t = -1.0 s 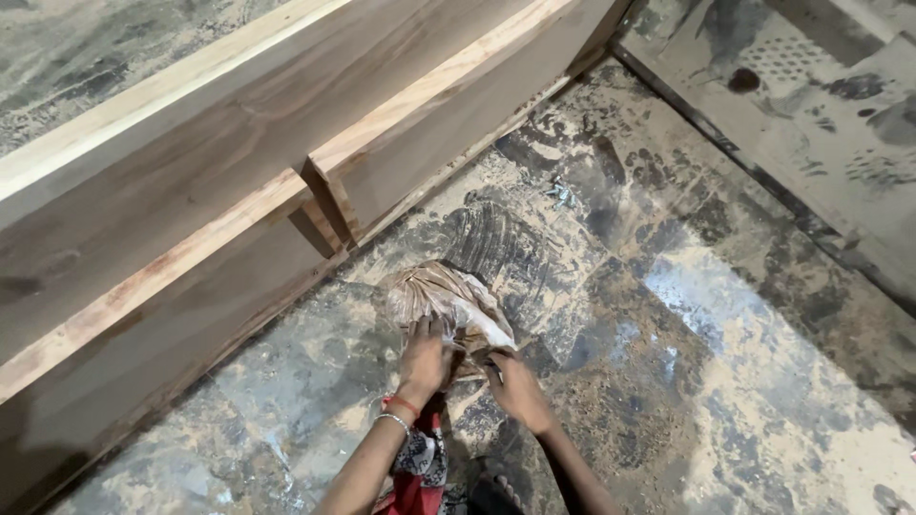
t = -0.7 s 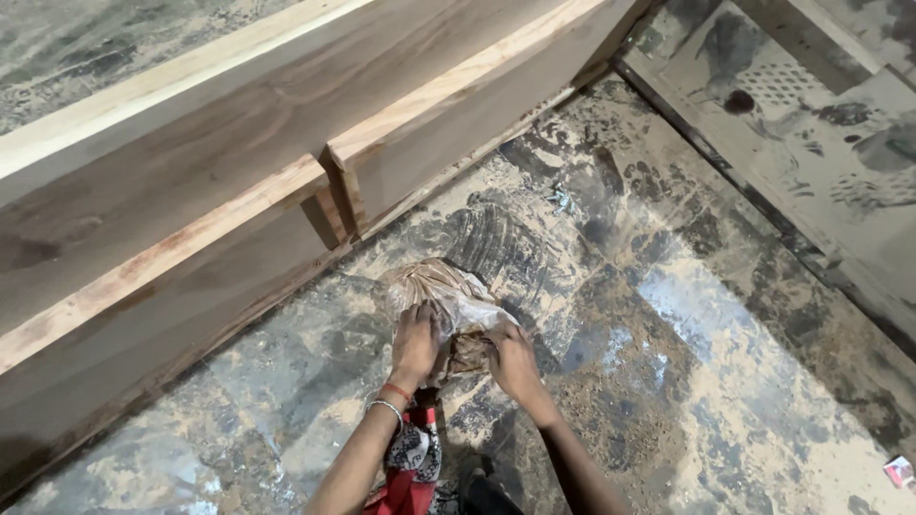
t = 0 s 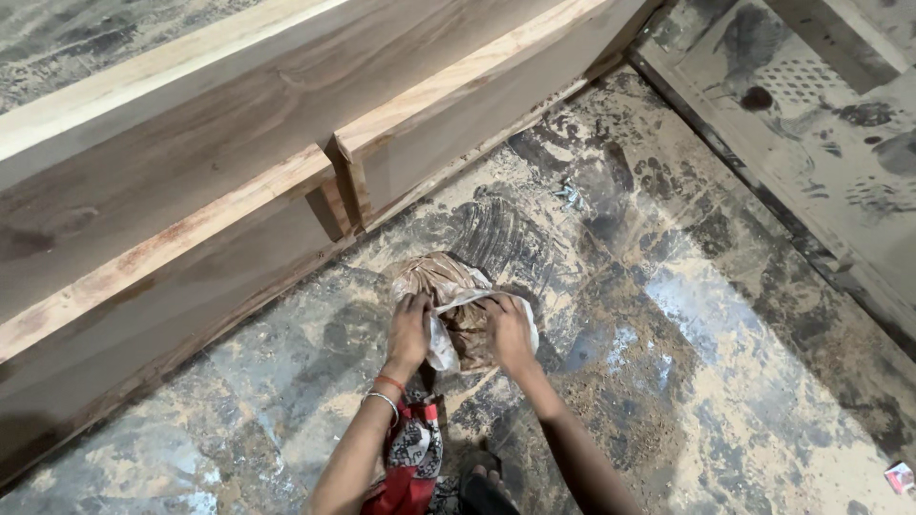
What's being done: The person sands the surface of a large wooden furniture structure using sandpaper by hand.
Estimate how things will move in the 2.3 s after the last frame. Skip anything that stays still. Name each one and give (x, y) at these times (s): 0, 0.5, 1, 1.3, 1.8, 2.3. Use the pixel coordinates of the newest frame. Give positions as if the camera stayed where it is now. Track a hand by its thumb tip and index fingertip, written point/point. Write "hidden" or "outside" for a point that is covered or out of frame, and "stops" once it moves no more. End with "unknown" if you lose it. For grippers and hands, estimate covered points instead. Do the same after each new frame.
left hand: (425, 313)/(425, 303) (437, 325)/(438, 306) (427, 337)/(440, 306) stops
right hand: (503, 324)/(484, 304) (487, 335)/(466, 318) (487, 345)/(468, 328) (500, 338)/(478, 321) (494, 355)/(478, 326) (499, 322)/(482, 313)

